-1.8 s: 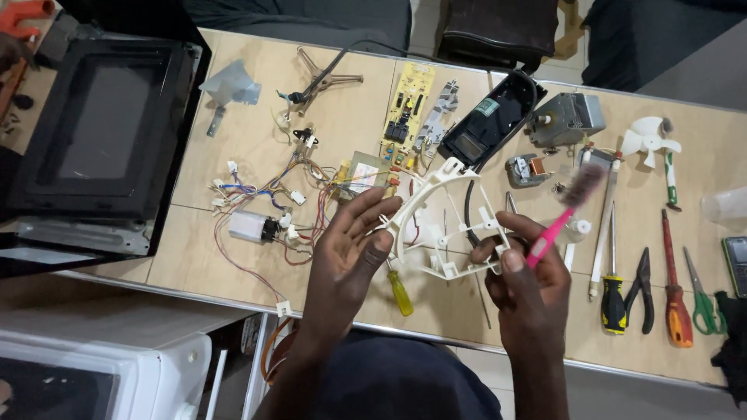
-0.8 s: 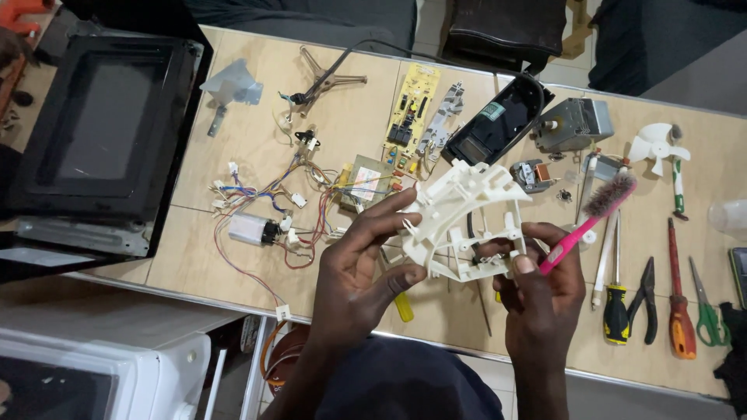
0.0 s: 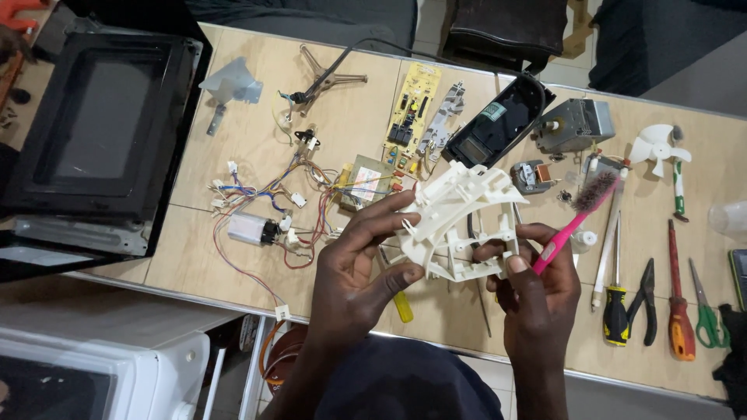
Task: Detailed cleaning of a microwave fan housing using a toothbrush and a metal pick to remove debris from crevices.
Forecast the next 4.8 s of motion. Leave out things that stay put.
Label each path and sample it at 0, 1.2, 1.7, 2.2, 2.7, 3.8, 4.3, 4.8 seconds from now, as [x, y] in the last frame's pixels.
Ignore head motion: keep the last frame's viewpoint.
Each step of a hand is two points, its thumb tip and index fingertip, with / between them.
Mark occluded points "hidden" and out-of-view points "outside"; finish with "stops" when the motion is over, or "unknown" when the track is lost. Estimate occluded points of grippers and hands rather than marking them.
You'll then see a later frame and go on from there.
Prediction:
white plastic fan housing: [460, 219] [377, 229] [377, 234] [385, 249] [419, 272] [426, 287] [417, 286] [414, 278]
pink toothbrush: hidden [480, 256] [468, 251] [462, 303] stops
long thin metal pick: [451, 244] [451, 244] [451, 244] [497, 264] [579, 300] [517, 280] [501, 293] [510, 297]
left hand: [421, 268]/[415, 219] [346, 232]/[342, 205] [352, 240]/[347, 214] [365, 256]/[361, 224] [394, 258]/[403, 235] [432, 281]/[430, 260] [423, 274]/[420, 254] [418, 287]/[417, 253]
right hand: [513, 256]/[518, 236] [466, 277]/[471, 280] [447, 259]/[450, 261] [467, 249]/[475, 256] [553, 285]/[550, 267] [504, 272]/[494, 269] [492, 283]/[480, 281] [501, 293]/[489, 288]

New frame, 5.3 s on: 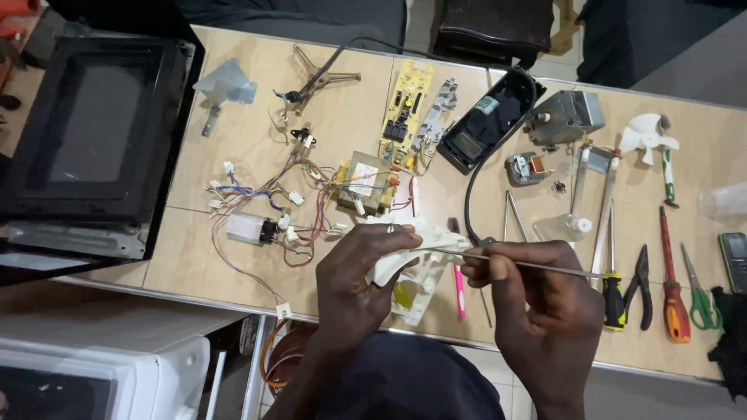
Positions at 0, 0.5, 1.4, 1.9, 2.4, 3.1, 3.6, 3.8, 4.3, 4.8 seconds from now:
white plastic fan housing: [416, 262] [415, 264] [409, 263] [410, 262] [415, 255] [408, 247] [407, 251] [404, 251] [409, 260] [410, 262]
long thin metal pick: [516, 264] [516, 268] [511, 263] [528, 278] [521, 267] [538, 290] [504, 273] [515, 289] [581, 292] [566, 281]
left hand: [421, 267]/[415, 238] [412, 257]/[412, 236] [404, 254]/[405, 232] [408, 254]/[403, 238] [419, 263]/[418, 243] [397, 266]/[399, 244] [391, 257]/[417, 253] [383, 274]/[411, 251] [396, 252]/[386, 234] [402, 254]/[393, 233]
right hand: [502, 260]/[496, 253] [493, 259]/[485, 255] [493, 256]/[485, 247] [504, 270]/[500, 262] [501, 264]/[492, 250] [541, 296]/[543, 287] [504, 289]/[503, 282] [502, 295]/[494, 293] [593, 296]/[601, 295] [560, 273]/[594, 284]

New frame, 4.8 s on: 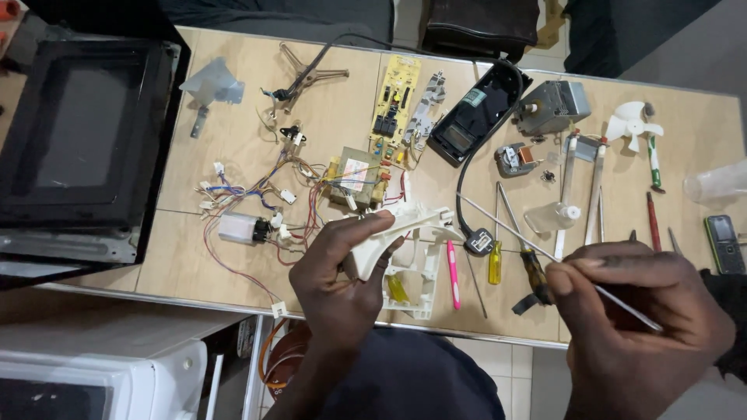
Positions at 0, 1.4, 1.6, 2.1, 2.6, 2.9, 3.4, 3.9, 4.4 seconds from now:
white plastic fan housing: [404, 250] [411, 253] [413, 254] [411, 250] [411, 249] [414, 248] [412, 246] [408, 238] [412, 236]
long thin metal pick: [558, 261] [514, 271] [513, 275] [515, 274] [514, 267] [506, 261] [507, 249] [525, 255] [580, 267]
left hand: [396, 242]/[386, 221] [410, 256]/[405, 219] [423, 258]/[408, 220] [382, 285]/[408, 219] [388, 288]/[413, 220] [390, 276]/[415, 218] [387, 290]/[416, 222] [376, 283]/[411, 228] [370, 285]/[404, 227]
right hand: [552, 254]/[585, 263] [469, 252]/[475, 244] [469, 252]/[475, 249] [469, 251]/[477, 245] [464, 246]/[478, 236] [464, 239]/[470, 237] [469, 234]/[477, 233] [476, 238]/[482, 240] [518, 248]/[529, 243]

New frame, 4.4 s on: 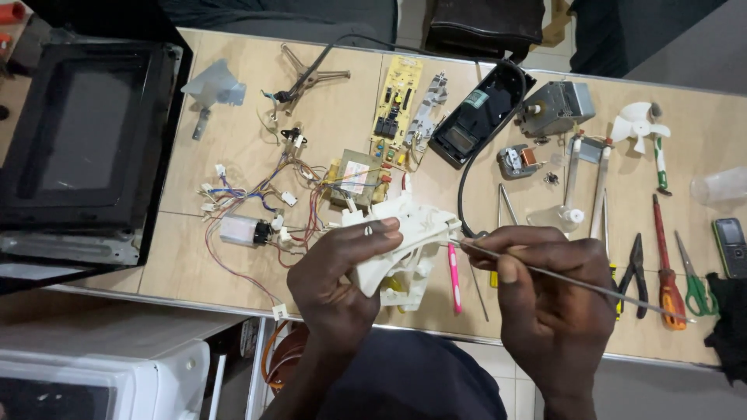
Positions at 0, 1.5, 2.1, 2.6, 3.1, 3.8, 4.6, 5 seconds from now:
white plastic fan housing: [403, 245] [399, 237] [397, 237] [398, 239] [381, 241] [377, 243] [401, 262] [399, 271]
long thin metal pick: [570, 280] [530, 249] [529, 257] [545, 231] [576, 222] [570, 209] [552, 254] [519, 287]
left hand: [362, 294]/[394, 237] [364, 273]/[416, 245] [362, 279]/[412, 244] [366, 280]/[413, 248] [373, 249]/[383, 231] [350, 277]/[374, 230] [405, 248]/[380, 230] [410, 258]/[391, 237]
right hand: [508, 259]/[519, 254] [475, 243]/[479, 238] [474, 250]/[474, 239] [487, 241]/[488, 241] [525, 224]/[528, 227] [511, 243]/[510, 241] [460, 249]/[488, 248] [428, 263]/[445, 263]

